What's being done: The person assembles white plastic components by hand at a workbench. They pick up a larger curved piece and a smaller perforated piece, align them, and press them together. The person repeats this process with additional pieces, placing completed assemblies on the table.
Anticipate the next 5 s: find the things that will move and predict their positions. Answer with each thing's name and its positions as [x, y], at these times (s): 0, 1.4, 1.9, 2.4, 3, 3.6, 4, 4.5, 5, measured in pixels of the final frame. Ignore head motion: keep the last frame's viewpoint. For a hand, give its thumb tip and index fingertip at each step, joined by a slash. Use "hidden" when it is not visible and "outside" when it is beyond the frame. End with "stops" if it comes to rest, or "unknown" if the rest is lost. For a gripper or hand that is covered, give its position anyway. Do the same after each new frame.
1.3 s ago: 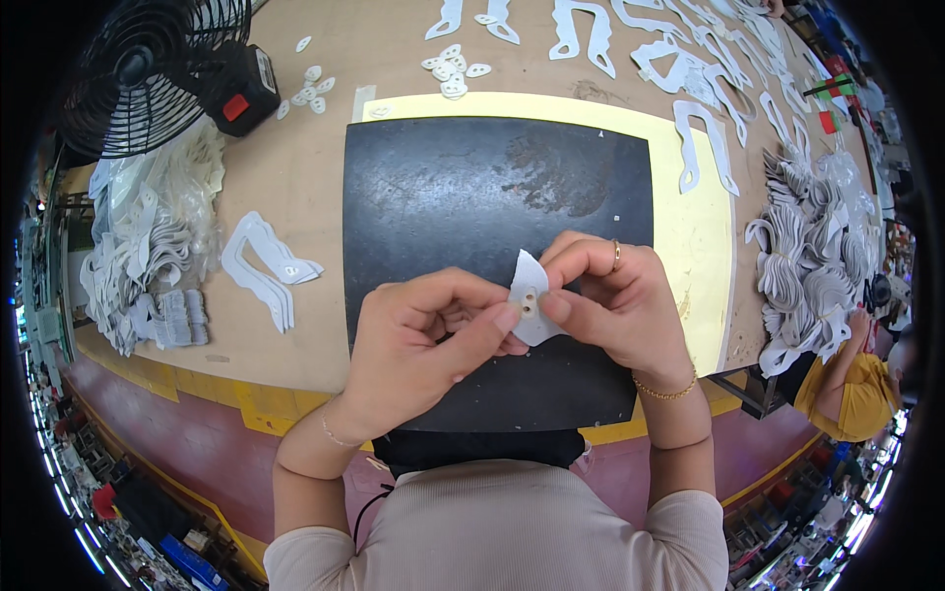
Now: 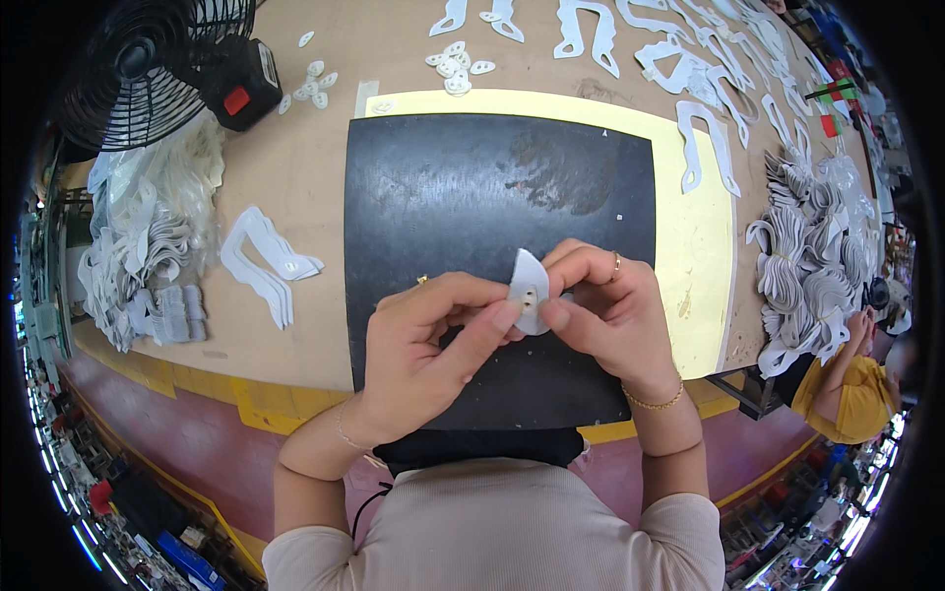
left hand: [502, 311]/[514, 293] [504, 332]/[517, 309] [496, 320]/[515, 302] [501, 321]/[512, 296] [499, 322]/[504, 294] [494, 310]/[505, 291] [496, 310]/[504, 298] [489, 310]/[503, 295] [490, 301]/[503, 293]
right hand: [529, 315]/[532, 291] [525, 334]/[535, 317] [517, 334]/[520, 306] [512, 326]/[520, 301] [511, 333]/[522, 311] [515, 324]/[523, 309] stops

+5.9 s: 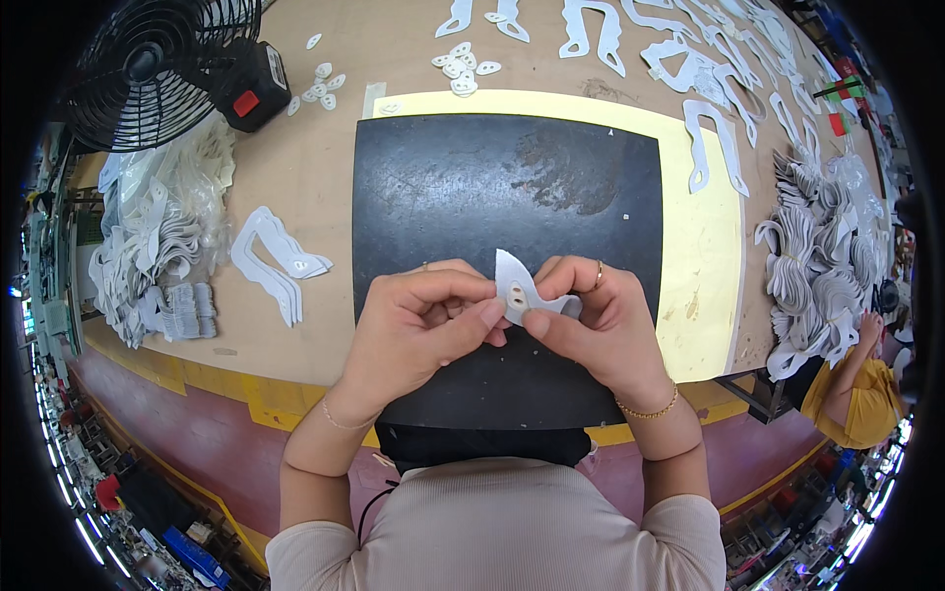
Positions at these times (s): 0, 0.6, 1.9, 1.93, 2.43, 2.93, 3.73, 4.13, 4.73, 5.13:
white curved U-shaped piece: [526, 291] [524, 294] [527, 297] [525, 294] [547, 306] [497, 295] [553, 233] [554, 227] stops
small white perforated oval piece: [515, 295] [514, 300] [518, 303] [514, 299] [552, 173] stops
left hand: [496, 307]/[506, 300] [499, 310]/[502, 301] [497, 313]/[507, 294] [494, 311]/[504, 292] [450, 302]/[441, 263] [452, 313]/[443, 305] [403, 114]/[399, 99] [402, 118]/[392, 101] [400, 118]/[385, 106] [398, 103]/[391, 95]
right hand: [519, 316]/[522, 307] [516, 325]/[523, 310] [512, 323]/[522, 306] [512, 323]/[522, 306] [561, 217]/[578, 158] [487, 313]/[480, 275] [473, 308]/[473, 304] [477, 306]/[470, 289] [486, 284]/[484, 259] [485, 281]/[481, 258]

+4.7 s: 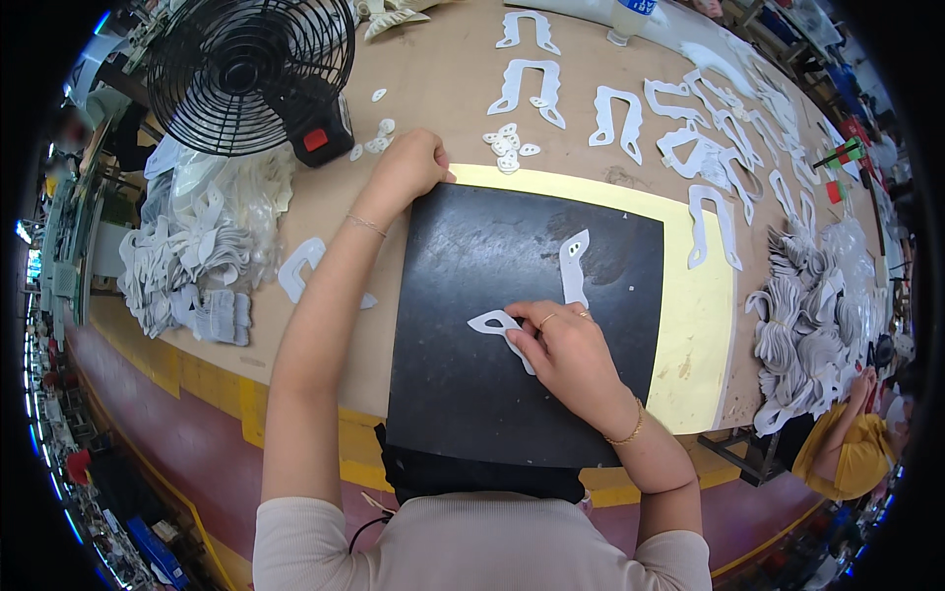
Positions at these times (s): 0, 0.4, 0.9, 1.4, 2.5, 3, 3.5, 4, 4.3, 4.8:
white curved U-shaped piece: [573, 293] [574, 291] [572, 290] [574, 291] [577, 316] [576, 313] stops
small white perforated oval piece: [490, 137] [490, 137] [490, 137] [487, 157] [481, 349] stops
small white perforated oval piece: [447, 176] [449, 166] hidden hidden [437, 152] stops
left hand: [446, 180]/[434, 167] [446, 166]/[440, 158] [469, 143]/[468, 122] [488, 168]/[489, 155] [476, 362]/[478, 344] [465, 374]/[460, 364] [460, 356]/[457, 349] stops
right hand: [510, 335]/[510, 314] [510, 333]/[508, 314] [506, 334]/[505, 315] [512, 337]/[509, 323] [511, 378]/[515, 377] [508, 364]/[515, 363] stops

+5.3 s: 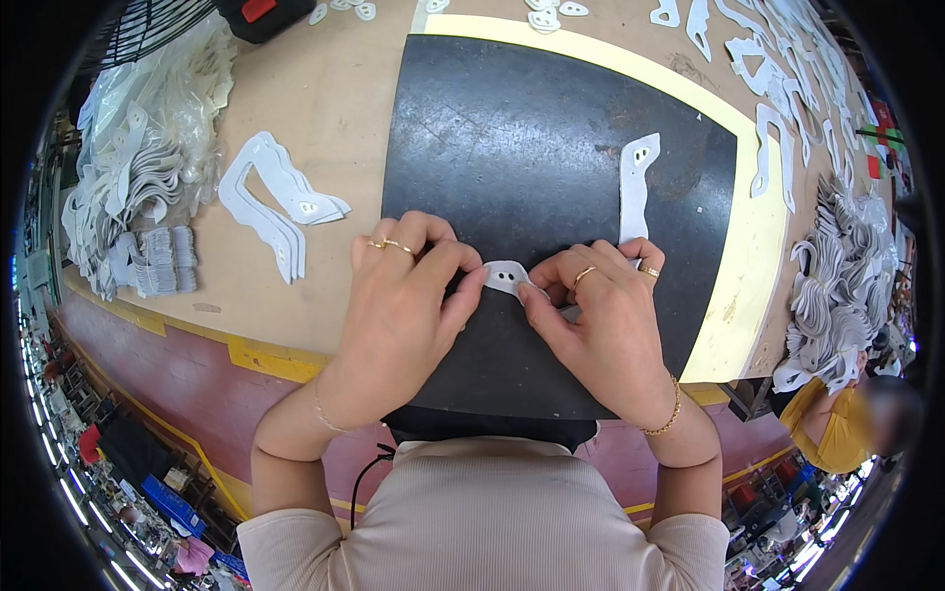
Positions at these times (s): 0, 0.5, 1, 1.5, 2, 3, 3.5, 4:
white curved U-shaped piece: [633, 225] [633, 222] [633, 222] [636, 210] [637, 210] [637, 188] stops
small white perforated oval piece: [505, 275] [504, 276] [504, 274] [509, 275] [510, 274] [525, 265] stops
left hand: [471, 280]/[470, 264] [462, 302]/[469, 278] [471, 333]/[493, 291] [475, 333]/[493, 290] [473, 335]/[506, 292] [502, 325]/[524, 289] stops
right hand: [528, 290]/[543, 292] [528, 287]/[543, 293] [528, 288]/[539, 290] [537, 291]/[554, 283] [538, 290]/[556, 286] [554, 276]/[568, 262] [553, 277]/[569, 261] unknown

